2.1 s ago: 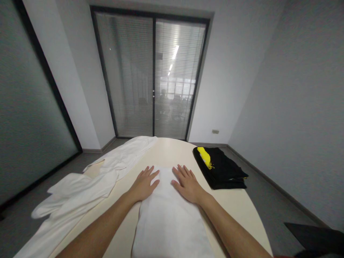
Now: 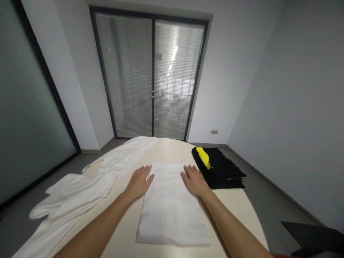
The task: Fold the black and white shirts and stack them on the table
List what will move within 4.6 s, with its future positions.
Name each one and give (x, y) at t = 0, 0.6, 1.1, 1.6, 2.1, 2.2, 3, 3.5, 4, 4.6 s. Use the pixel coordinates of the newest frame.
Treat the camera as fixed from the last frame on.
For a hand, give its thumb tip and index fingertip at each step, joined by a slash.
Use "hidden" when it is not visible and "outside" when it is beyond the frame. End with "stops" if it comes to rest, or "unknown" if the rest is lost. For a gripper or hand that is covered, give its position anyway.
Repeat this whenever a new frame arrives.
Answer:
white shirt: (171, 204) (172, 203) (172, 204) (172, 204) (171, 204) (171, 204) (170, 206) (171, 208) (170, 192) (170, 197)
left hand: (153, 176)/(152, 168) (153, 172)/(152, 163) (155, 170)/(150, 162) (154, 169)/(152, 158) (153, 171)/(150, 160) (152, 171)/(150, 159) (153, 169)/(148, 160) (154, 175)/(152, 169) (156, 170)/(154, 166) (150, 206)/(153, 195)
right hand: (182, 174)/(184, 167) (187, 169)/(187, 166) (183, 168)/(184, 164) (184, 165)/(185, 165) (183, 164)/(185, 164) (183, 165)/(185, 165) (185, 164)/(188, 165) (188, 171)/(188, 171) (192, 168)/(192, 168) (197, 193)/(197, 188)

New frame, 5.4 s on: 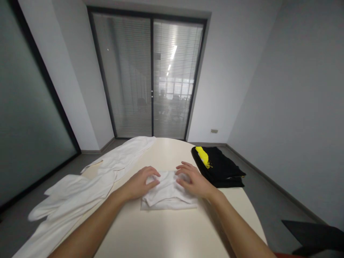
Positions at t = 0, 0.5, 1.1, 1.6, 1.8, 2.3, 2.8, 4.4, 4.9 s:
white shirt: (169, 191) (164, 191) (168, 186) (169, 187) (170, 187) (176, 188) (181, 185) (215, 158) (213, 158)
left hand: (159, 183)/(161, 180) (159, 202)/(161, 177) (162, 193)/(165, 175) (162, 191)/(162, 172) (164, 195)/(164, 172) (171, 199)/(173, 180) (161, 181)/(160, 170) (158, 181)/(157, 172) (157, 180)/(156, 172)
right hand: (178, 181)/(175, 177) (176, 219)/(166, 182) (173, 183)/(173, 171) (175, 180)/(176, 171) (178, 176)/(182, 172) (186, 175)/(187, 176) (190, 168)/(185, 165) (219, 152)/(223, 153) (219, 149)/(220, 151)

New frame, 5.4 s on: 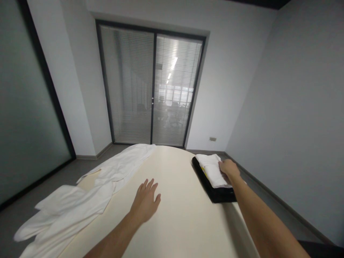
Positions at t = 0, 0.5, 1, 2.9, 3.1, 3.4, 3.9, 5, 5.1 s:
white shirt: (214, 171) (220, 171) stops
white shirt: (84, 198) (84, 198) (84, 198) (130, 199) (133, 200) (138, 201) (150, 206) (145, 213) (145, 214)
left hand: (158, 194)/(157, 184) (158, 194)/(157, 184) (158, 196)/(157, 185) (153, 196)/(153, 192) (155, 197)/(157, 194) (141, 180)/(143, 181) (140, 187)/(131, 199) (155, 187)/(162, 185) (156, 190)/(162, 192)
right hand: (220, 162)/(222, 164) (208, 162)/(216, 159) (213, 181)/(209, 173) (174, 190)/(173, 174) (176, 193)/(171, 174) (185, 194)/(176, 179) (188, 183)/(194, 181) (177, 185)/(174, 172) (179, 189)/(174, 171)

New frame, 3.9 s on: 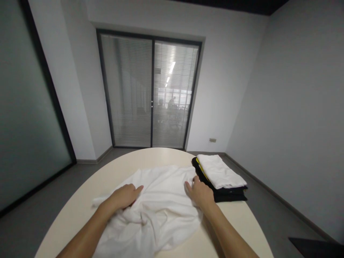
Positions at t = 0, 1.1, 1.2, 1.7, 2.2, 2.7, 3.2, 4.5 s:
white shirt: (152, 207) (148, 214) (148, 215) (151, 228) (161, 215) (154, 225) (152, 203) (147, 192)
left hand: (143, 187)/(135, 200) (158, 187)/(164, 185) (159, 189)/(164, 191) (156, 192)/(152, 200) (143, 169)/(141, 168) (173, 216)/(171, 213) (144, 171)/(145, 177) (136, 177)/(138, 174)
right hand: (189, 183)/(195, 181) (178, 185)/(175, 173) (180, 188)/(175, 171) (169, 218)/(161, 206) (188, 174)/(183, 174) (178, 203)/(171, 184) (193, 174)/(195, 168) (186, 182)/(183, 179)

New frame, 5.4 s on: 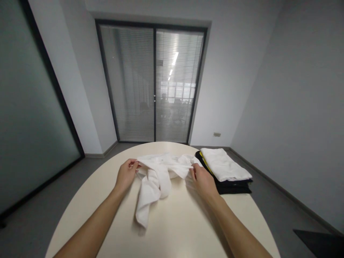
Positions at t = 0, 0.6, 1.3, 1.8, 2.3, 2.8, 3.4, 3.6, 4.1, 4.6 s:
white shirt: (157, 177) (164, 183) (159, 173) (160, 190) (164, 208) (163, 207) (164, 209) (164, 209) (164, 211) (167, 203)
left hand: (140, 161)/(140, 163) (156, 192)/(160, 184) (131, 158)/(136, 162) (158, 193)/(161, 183) (154, 187)/(154, 173) (146, 180)/(140, 170) (146, 180)/(143, 173) (148, 185)/(146, 173) (149, 191)/(149, 176) (149, 185)/(148, 174)
right hand: (192, 170)/(192, 169) (182, 190)/(179, 180) (203, 169)/(198, 163) (202, 168)/(196, 172) (187, 178)/(187, 177) (194, 218)/(183, 192) (193, 178)/(197, 173) (198, 180)/(196, 180) (195, 177)/(198, 183) (199, 155)/(192, 153)

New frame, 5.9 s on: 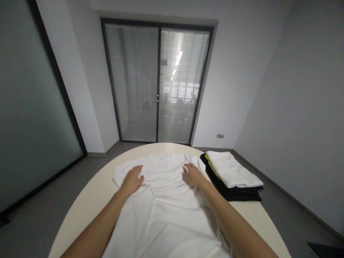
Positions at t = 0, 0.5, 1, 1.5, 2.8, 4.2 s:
left hand: (142, 175)/(143, 166) (148, 178)/(139, 173) (148, 173)/(145, 167) (144, 181)/(145, 172) (147, 178)/(147, 174) (143, 179)/(143, 172)
right hand: (185, 173)/(185, 166) (176, 199)/(187, 183) (173, 191)/(185, 175) (178, 190)/(182, 172) (166, 186)/(171, 172) outside

